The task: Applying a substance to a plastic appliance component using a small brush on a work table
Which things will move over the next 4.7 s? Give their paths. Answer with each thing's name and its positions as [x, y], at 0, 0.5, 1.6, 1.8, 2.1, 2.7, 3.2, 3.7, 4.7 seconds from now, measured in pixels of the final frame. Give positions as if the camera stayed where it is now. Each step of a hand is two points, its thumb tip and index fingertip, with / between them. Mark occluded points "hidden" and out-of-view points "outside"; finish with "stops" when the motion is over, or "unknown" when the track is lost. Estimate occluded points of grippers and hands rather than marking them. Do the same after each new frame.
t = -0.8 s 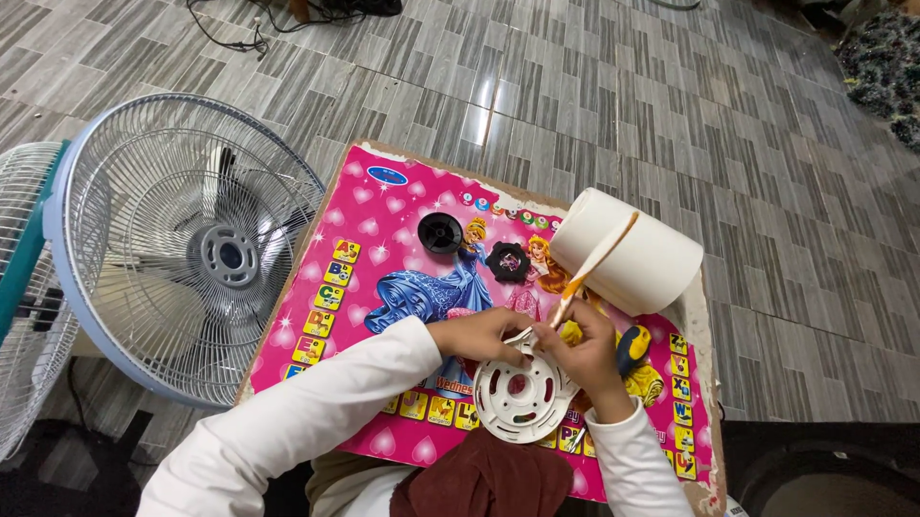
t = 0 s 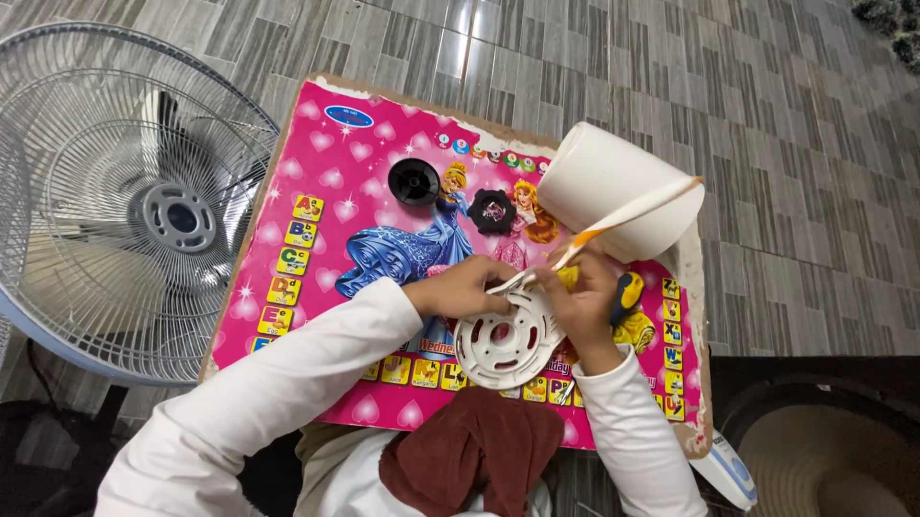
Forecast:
white round slotted plastic fan motor cover: [506, 333] [506, 334] [514, 332] [514, 333] [510, 330] [511, 329] [509, 321] [514, 313] [526, 314]
white and orange toothbrush: [597, 231] [602, 234] [596, 243] [591, 243] [595, 245] [595, 241] [607, 290] [602, 246] [663, 247]
left hand: [512, 310]/[519, 301] [515, 311]/[524, 302] [516, 310]/[527, 296] [514, 308]/[525, 296] [511, 304]/[519, 293] [513, 303]/[519, 295] [518, 295]/[527, 286] [518, 289]/[531, 267] [517, 300]/[527, 276]
right hand: [536, 268]/[550, 273] [539, 265]/[555, 269] [528, 276]/[568, 249] [520, 280]/[564, 248] [523, 273]/[567, 243] [551, 253]/[585, 236] [526, 274]/[583, 267] [534, 266]/[578, 245] [604, 238]/[645, 237]

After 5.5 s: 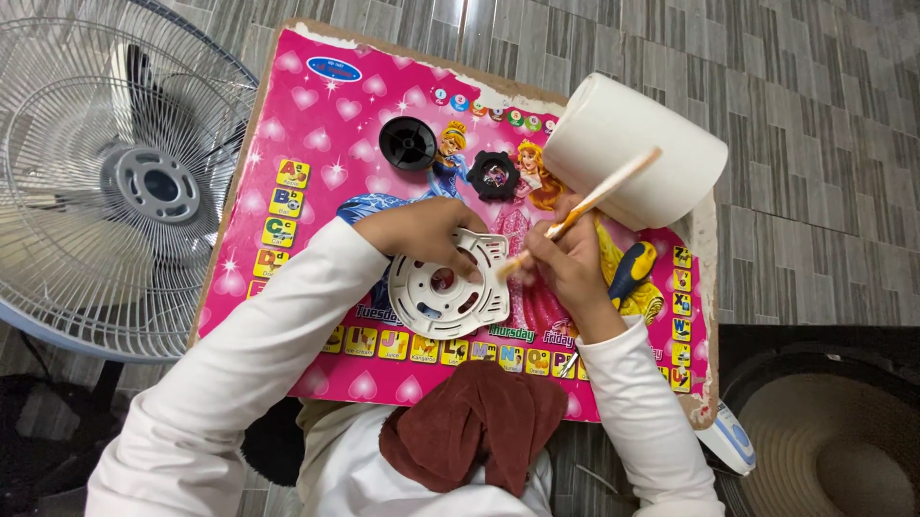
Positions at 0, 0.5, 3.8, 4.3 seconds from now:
white round slotted plastic fan motor cover: [448, 283] [447, 283] [491, 326] [485, 326]
white and orange toothbrush: [581, 210] [583, 211] [627, 415] [515, 392]
left hand: [476, 284]/[487, 258] [477, 284]/[486, 259] [419, 313]/[486, 287] [418, 310]/[480, 285]
right hand: [529, 234]/[556, 217] [537, 225]/[547, 231] [528, 420]/[531, 404] [503, 399]/[515, 390]

